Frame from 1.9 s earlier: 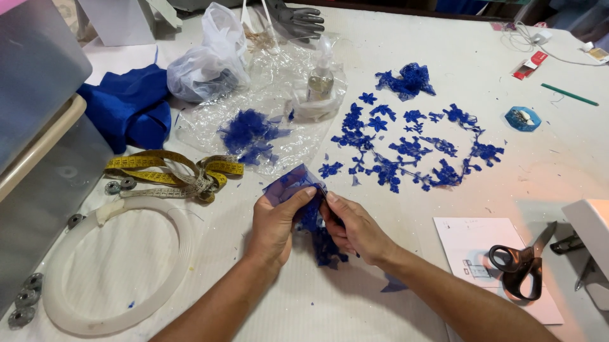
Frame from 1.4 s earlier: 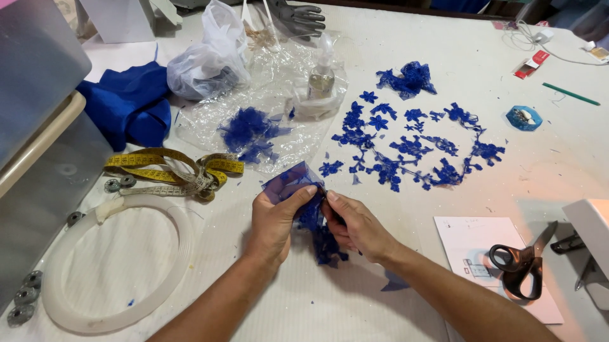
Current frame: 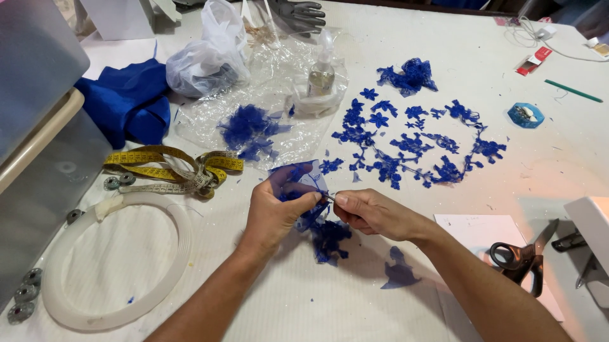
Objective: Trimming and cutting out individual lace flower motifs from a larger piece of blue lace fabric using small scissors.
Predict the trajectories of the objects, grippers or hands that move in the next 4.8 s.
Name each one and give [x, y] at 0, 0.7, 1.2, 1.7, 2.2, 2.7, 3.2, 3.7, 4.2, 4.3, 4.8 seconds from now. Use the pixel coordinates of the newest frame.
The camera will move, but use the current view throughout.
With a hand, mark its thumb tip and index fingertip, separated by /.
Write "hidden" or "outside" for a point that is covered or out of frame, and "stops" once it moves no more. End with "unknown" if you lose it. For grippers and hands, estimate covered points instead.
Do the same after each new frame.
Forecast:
small black thread snips: [337, 200] [336, 200] [337, 202] [335, 199] [333, 207] [334, 212] stops
right hand: [338, 192]/[343, 222] [338, 191]/[339, 220] [338, 192]/[342, 221] [337, 190]/[339, 219] [334, 190]/[326, 219] [329, 188]/[321, 218] stops

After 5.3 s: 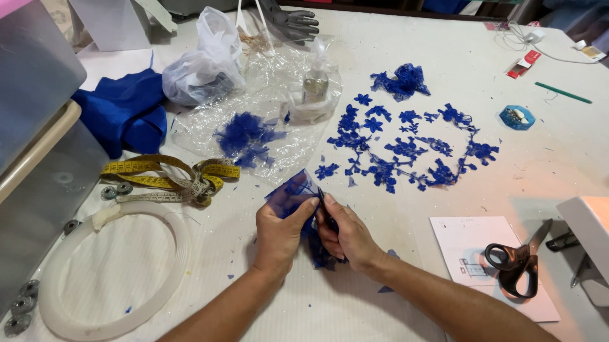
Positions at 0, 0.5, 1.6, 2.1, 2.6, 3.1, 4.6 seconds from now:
small black thread snips: [328, 217] [334, 210] [333, 206] [332, 209] [332, 210] [331, 210] [330, 203]
left hand: [318, 200]/[302, 176] [315, 198]/[302, 175] [322, 209]/[315, 181] [320, 212]/[315, 182] [319, 214]/[317, 183] [318, 213]/[317, 182] [314, 195]/[313, 177]
right hand: [329, 195]/[318, 222] [337, 189]/[323, 213] [336, 197]/[337, 226] [333, 201]/[338, 229] [332, 202]/[338, 229] [332, 204]/[338, 229] [330, 198]/[339, 221]

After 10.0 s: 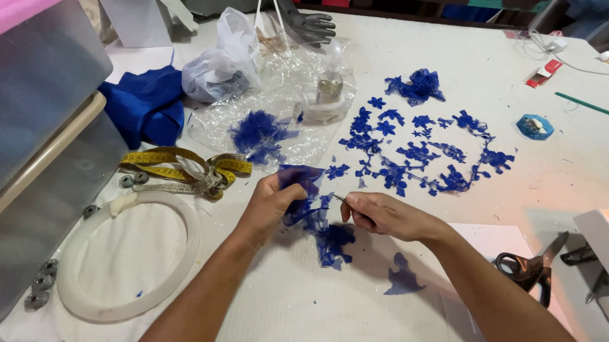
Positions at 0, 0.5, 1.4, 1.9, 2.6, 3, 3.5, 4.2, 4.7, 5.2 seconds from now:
blue floral lace piece with sheer mesh: [312, 216] [320, 218] [321, 229] stops
small black thread snips: [345, 201] [347, 220] [343, 242] [340, 245] [338, 247] [337, 246] stops
left hand: [310, 193]/[316, 173] [325, 230]/[337, 200] [326, 256]/[343, 234] [319, 259]/[332, 245] [320, 258]/[329, 248] [325, 247]/[329, 235] [324, 247]/[330, 233] [323, 244]/[331, 229] stops
right hand: [349, 191]/[352, 224] [348, 211]/[362, 240] [341, 235]/[353, 263] [338, 237]/[351, 265] [337, 240]/[353, 264] [336, 240]/[352, 264] [332, 239]/[348, 263] [332, 238]/[350, 263] stops

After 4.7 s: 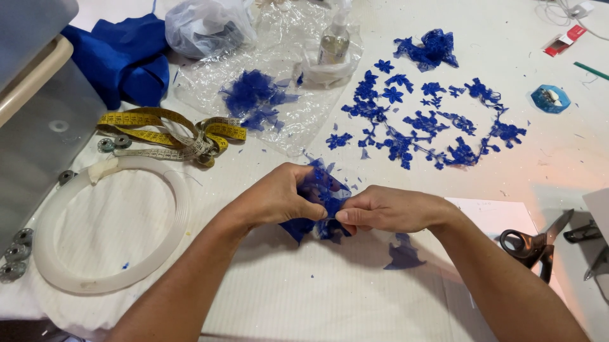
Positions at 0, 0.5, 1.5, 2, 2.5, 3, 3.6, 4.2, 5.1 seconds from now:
small black thread snips: [337, 219] [337, 216] [335, 215] [338, 204] [340, 199] stops
left hand: [323, 218]/[331, 200] [323, 215]/[330, 199] [324, 211]/[327, 195] [324, 201]/[324, 186] [325, 195]/[324, 180] [324, 192]/[322, 179] [323, 191]/[322, 177] [325, 192]/[324, 179] [327, 199]/[327, 174]
right hand: [334, 212]/[351, 237] [334, 207]/[350, 235] [334, 208]/[350, 234] [336, 198]/[349, 228] [342, 192]/[351, 223] [340, 190]/[346, 220] [340, 188]/[347, 219] stops

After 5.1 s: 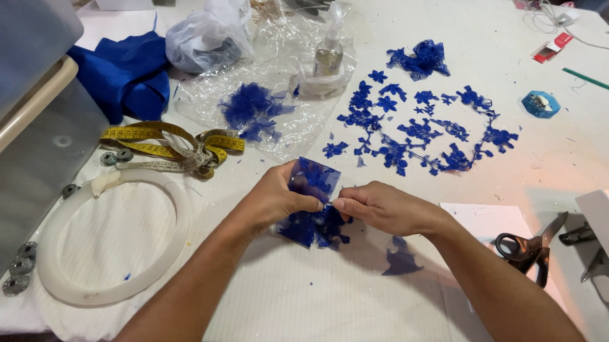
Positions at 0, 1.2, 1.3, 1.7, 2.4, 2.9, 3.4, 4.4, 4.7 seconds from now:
blue floral lace piece with sheer mesh: [312, 207] [312, 204] [312, 204] [314, 201] [318, 184] [314, 186] [315, 192] stops
small black thread snips: [334, 204] [332, 206] [332, 206] [347, 208] [360, 174] [347, 179] [341, 181] [339, 186] [340, 187]
left hand: [323, 206]/[324, 182] [317, 208]/[324, 180] [317, 208]/[323, 180] [320, 203]/[325, 168] [325, 188]/[309, 133] [324, 177]/[305, 129] [322, 179]/[311, 139] [326, 185]/[318, 146] [326, 187]/[320, 146]
right hand: [335, 197]/[345, 222] [332, 200]/[343, 223] [331, 200]/[344, 224] [345, 202]/[355, 226] [337, 185]/[339, 187] [353, 170]/[347, 201] [344, 172]/[341, 206] [341, 179]/[343, 210] [343, 181]/[344, 212]

